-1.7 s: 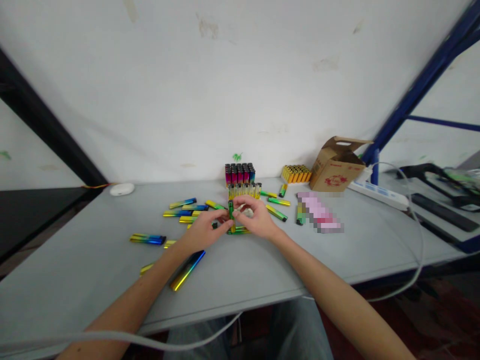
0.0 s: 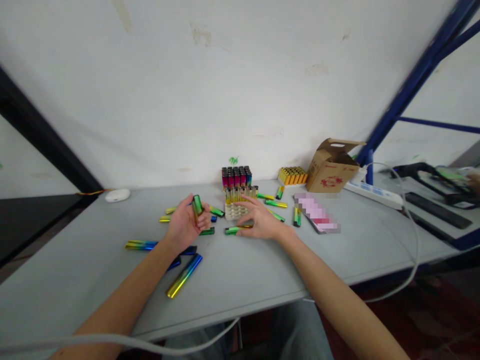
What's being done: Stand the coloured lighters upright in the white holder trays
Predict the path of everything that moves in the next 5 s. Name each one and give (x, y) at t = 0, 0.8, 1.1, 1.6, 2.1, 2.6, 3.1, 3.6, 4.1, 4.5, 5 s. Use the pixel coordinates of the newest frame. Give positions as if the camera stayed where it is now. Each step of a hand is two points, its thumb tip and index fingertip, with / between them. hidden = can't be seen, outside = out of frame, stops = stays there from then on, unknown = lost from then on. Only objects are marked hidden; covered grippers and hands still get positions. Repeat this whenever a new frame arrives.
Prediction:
green and gold lighter: (199, 209) (204, 215) (204, 216) (204, 216) (209, 211) (222, 218) (226, 211) (230, 200) stops
left hand: (196, 196)/(206, 209) (207, 203)/(207, 220) (206, 203)/(207, 219) (206, 201)/(207, 220) (212, 202)/(215, 209) (230, 213)/(235, 215) (228, 214)/(231, 218) (233, 232)/(237, 220) (232, 234)/(238, 223) (227, 231)/(237, 224) (222, 222)/(226, 216)
right hand: (239, 235)/(237, 229) (234, 232)/(231, 225) (233, 232)/(231, 225) (234, 232)/(231, 225) (234, 222)/(231, 211) (233, 211)/(228, 206) (230, 208)/(232, 202) (235, 199)/(232, 195) (232, 199)/(227, 195) (232, 199)/(227, 194) (237, 208)/(230, 202)

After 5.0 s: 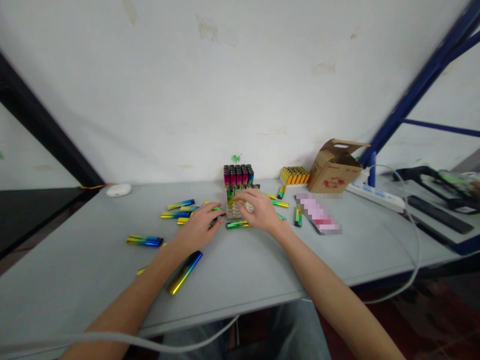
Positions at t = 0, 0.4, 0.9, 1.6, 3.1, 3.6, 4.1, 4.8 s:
green and gold lighter: (238, 225) (237, 227) (245, 203) (232, 217) (204, 211) (206, 212) (205, 212) (223, 215)
left hand: (223, 220)/(228, 214) (220, 215)/(223, 211) (221, 212)/(227, 210) (225, 213)/(232, 204) (206, 199)/(205, 216) (210, 201)/(208, 217) (208, 201)/(209, 216) (232, 215)/(234, 216)
right hand: (239, 206)/(232, 200) (238, 231)/(235, 228) (245, 200)/(241, 201) (230, 211)/(223, 220) (238, 214)/(236, 211) (238, 214)/(235, 210) (237, 215)/(235, 211) (239, 204)/(232, 202)

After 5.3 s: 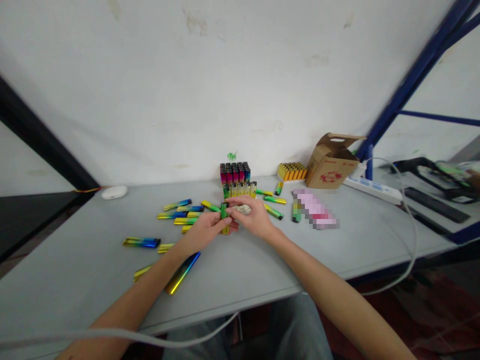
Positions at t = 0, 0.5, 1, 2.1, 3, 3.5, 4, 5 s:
green and gold lighter: (224, 218) (241, 193) (232, 195) stops
green and gold lighter: (211, 206) (211, 206) (211, 206) (212, 212) (224, 222) (219, 211) (221, 214) (221, 217)
left hand: (236, 219)/(236, 226) (224, 207)/(224, 204) (210, 203)/(210, 197) (216, 218)/(218, 206) (224, 224)/(232, 220) (226, 212)/(229, 209) (228, 213)/(231, 219) (233, 221)/(228, 219)
right hand: (228, 211)/(225, 203) (248, 190)/(247, 185) (240, 196)/(237, 191) (233, 214)/(226, 211) (236, 201)/(232, 208) (238, 195)/(229, 206) (230, 205)/(230, 207) (255, 184)/(232, 190)

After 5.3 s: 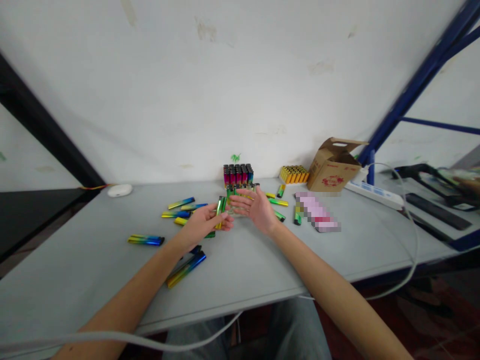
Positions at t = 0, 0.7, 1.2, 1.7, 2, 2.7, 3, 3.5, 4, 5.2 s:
green and gold lighter: (220, 213) (210, 211) (203, 211) (207, 213) (206, 213) (209, 210) (215, 209) (225, 211) (228, 213) (235, 204)
left hand: (231, 215)/(229, 210) (208, 195)/(215, 211) (203, 196)/(204, 214) (208, 200)/(209, 216) (209, 202)/(211, 216) (209, 195)/(218, 207) (220, 202)/(222, 207) (233, 216)/(237, 210) (236, 218)/(238, 218) (228, 216)/(228, 209)
right hand: (255, 185)/(237, 192) (235, 210)/(233, 215) (233, 211)/(231, 217) (234, 212)/(231, 217) (234, 212)/(231, 217) (234, 212)/(232, 216) (235, 210)/(232, 213) (234, 207)/(230, 199) (234, 206)/(230, 198) (240, 201)/(240, 193)

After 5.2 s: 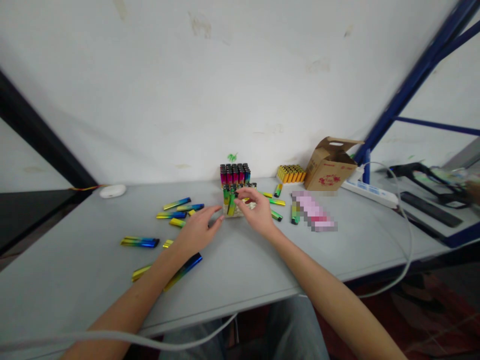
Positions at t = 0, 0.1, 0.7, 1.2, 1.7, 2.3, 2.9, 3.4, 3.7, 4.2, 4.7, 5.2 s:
green and gold lighter: (232, 204) (236, 200) (239, 196) stops
green and gold lighter: (275, 215) (275, 215) (275, 215) (275, 215) (275, 215) (275, 215) (275, 215) (275, 215) (270, 214) (268, 195) (270, 187) (273, 181)
left hand: (224, 217)/(225, 209) (226, 221)/(227, 210) (232, 233)/(236, 218) (231, 232)/(235, 219) (229, 231)/(232, 220) (224, 225)/(226, 216) (203, 211)/(204, 207) (206, 213)/(206, 208) stops
right hand: (236, 201)/(236, 193) (240, 199)/(239, 192) (244, 197)/(242, 191) (246, 195)/(244, 188) (247, 197)/(241, 191) (251, 198)/(243, 187) (267, 188)/(262, 187) (265, 203)/(267, 203) (262, 212)/(264, 211) (270, 185)/(270, 184) (270, 192)/(270, 178) (268, 185)/(266, 189)

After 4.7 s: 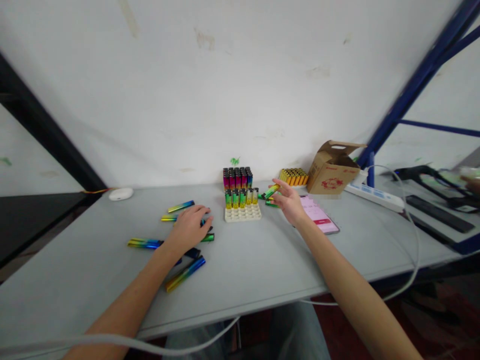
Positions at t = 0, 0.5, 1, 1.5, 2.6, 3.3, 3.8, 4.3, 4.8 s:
green and gold lighter: (271, 191) (274, 185) (275, 192) (272, 194) (278, 199) (276, 201) (276, 201) (274, 200) (269, 198)
right hand: (273, 195)/(273, 181) (270, 188)/(268, 192) (271, 196)/(271, 191) (271, 187)/(265, 189) (276, 186)/(279, 203) (272, 189)/(274, 204) (272, 188)/(274, 203) (278, 186)/(268, 196) (267, 195)/(261, 194)

